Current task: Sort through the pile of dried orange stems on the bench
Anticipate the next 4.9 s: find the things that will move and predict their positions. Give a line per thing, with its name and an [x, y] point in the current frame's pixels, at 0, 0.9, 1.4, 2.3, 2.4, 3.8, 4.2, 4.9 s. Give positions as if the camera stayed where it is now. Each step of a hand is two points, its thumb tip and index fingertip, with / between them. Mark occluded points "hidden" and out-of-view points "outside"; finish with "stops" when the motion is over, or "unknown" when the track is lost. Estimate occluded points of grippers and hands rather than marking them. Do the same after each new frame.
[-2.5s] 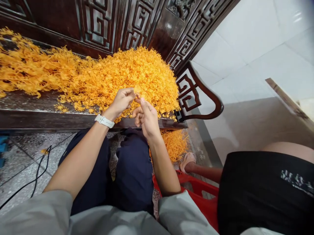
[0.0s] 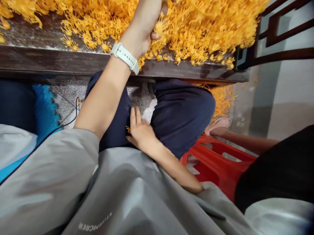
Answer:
orange flowered stem: [159, 27] hidden outside outside outside outside hidden outside

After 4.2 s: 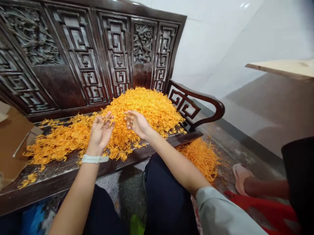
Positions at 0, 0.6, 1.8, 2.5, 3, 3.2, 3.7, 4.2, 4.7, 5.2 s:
orange flowered stem: [108, 121] [112, 127] hidden hidden hidden hidden hidden hidden hidden hidden
thin orange branched stem: hidden hidden hidden hidden hidden hidden [97, 121] [91, 111] [109, 122] [121, 127]
left hand: [104, 114]/[103, 120] [115, 125]/[110, 125] [105, 130]/[103, 123] [119, 141]/[119, 141] [104, 123]/[103, 125] [109, 125]/[109, 127] [97, 121]/[100, 125] [96, 118]/[99, 125] [111, 123]/[113, 124] [122, 129]/[119, 137]
right hand: [128, 111]/[128, 115] [113, 130]/[121, 135] [168, 109]/[161, 119] [124, 137]/[127, 142] [121, 123]/[125, 118] [117, 119]/[120, 121] [98, 150]/[110, 151] [179, 130]/[158, 151] [132, 117]/[135, 117] [124, 124]/[126, 117]

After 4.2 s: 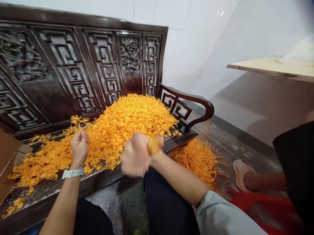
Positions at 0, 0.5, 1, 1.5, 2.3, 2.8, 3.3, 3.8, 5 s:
thin orange branched stem: [80, 124] [99, 133] [112, 138] [108, 138] [101, 133] [101, 139] [102, 135] [103, 131] [89, 134]
left hand: [86, 131]/[90, 137] [101, 134]/[104, 135] [113, 140]/[111, 148] [111, 136]/[106, 141] [102, 132]/[103, 135] [104, 135]/[101, 140] unknown
right hand: [158, 140]/[139, 164] [119, 128]/[123, 126] [114, 134]/[117, 127] [111, 141]/[118, 140] [116, 119]/[112, 121] [105, 138]/[103, 141] [114, 131]/[101, 145] [104, 132]/[109, 131] [91, 134]/[90, 134]

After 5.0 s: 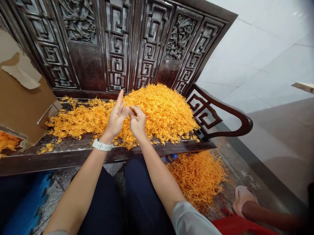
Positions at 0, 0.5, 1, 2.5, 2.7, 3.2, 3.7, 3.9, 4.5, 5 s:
long orange branched stem: hidden hidden hidden [117, 104] [134, 117] [126, 108] [126, 111] [121, 115] [101, 110] [104, 111]
left hand: [127, 108]/[123, 93] [127, 114]/[125, 105] [137, 124]/[139, 104] [130, 105]/[133, 112] [135, 108]/[136, 115] [124, 101]/[128, 105] [125, 101]/[132, 106] [119, 100]/[128, 104] [103, 102]/[110, 98] [111, 102]/[118, 106]
right hand: [127, 109]/[124, 109] [156, 104]/[153, 105] [161, 107]/[159, 109] [134, 120]/[136, 126] [137, 136]/[136, 140] [169, 104]/[165, 101] [140, 112]/[139, 108] [139, 118]/[139, 118] [194, 173]/[189, 176] [133, 129]/[134, 130]

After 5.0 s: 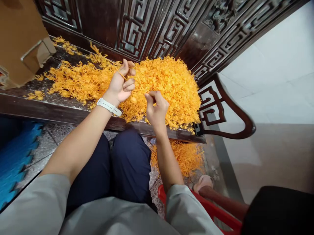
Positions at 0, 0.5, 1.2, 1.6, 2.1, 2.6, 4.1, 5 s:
long orange branched stem: [112, 64] [101, 60] [99, 51] [118, 63] [131, 61] [140, 66] [138, 59] hidden
left hand: [124, 55]/[133, 63] [112, 51]/[122, 53] [107, 50]/[115, 58] [133, 63]/[144, 66] [149, 76]/[155, 83] [152, 76]/[151, 84] [138, 68]/[143, 77] unknown
right hand: [144, 97]/[143, 100] [179, 95]/[173, 84] [137, 193]/[135, 195] [167, 91]/[168, 91] [149, 97]/[149, 103] [146, 133]/[142, 138] [140, 100]/[145, 102] [110, 128]/[114, 134]

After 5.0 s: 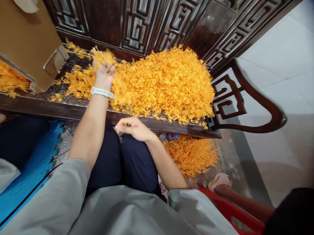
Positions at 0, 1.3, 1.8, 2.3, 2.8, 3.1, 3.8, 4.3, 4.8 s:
long orange branched stem: hidden [99, 56] [118, 61] [113, 63] [118, 68] [117, 65] [115, 63] [115, 62] [112, 61]
right hand: [117, 122]/[121, 128] [108, 178]/[119, 172] [176, 74]/[163, 78] [119, 142]/[127, 147] [103, 144]/[107, 150] [164, 116]/[145, 114] [134, 110]/[132, 115] [133, 112]/[138, 120] [135, 110]/[137, 118]

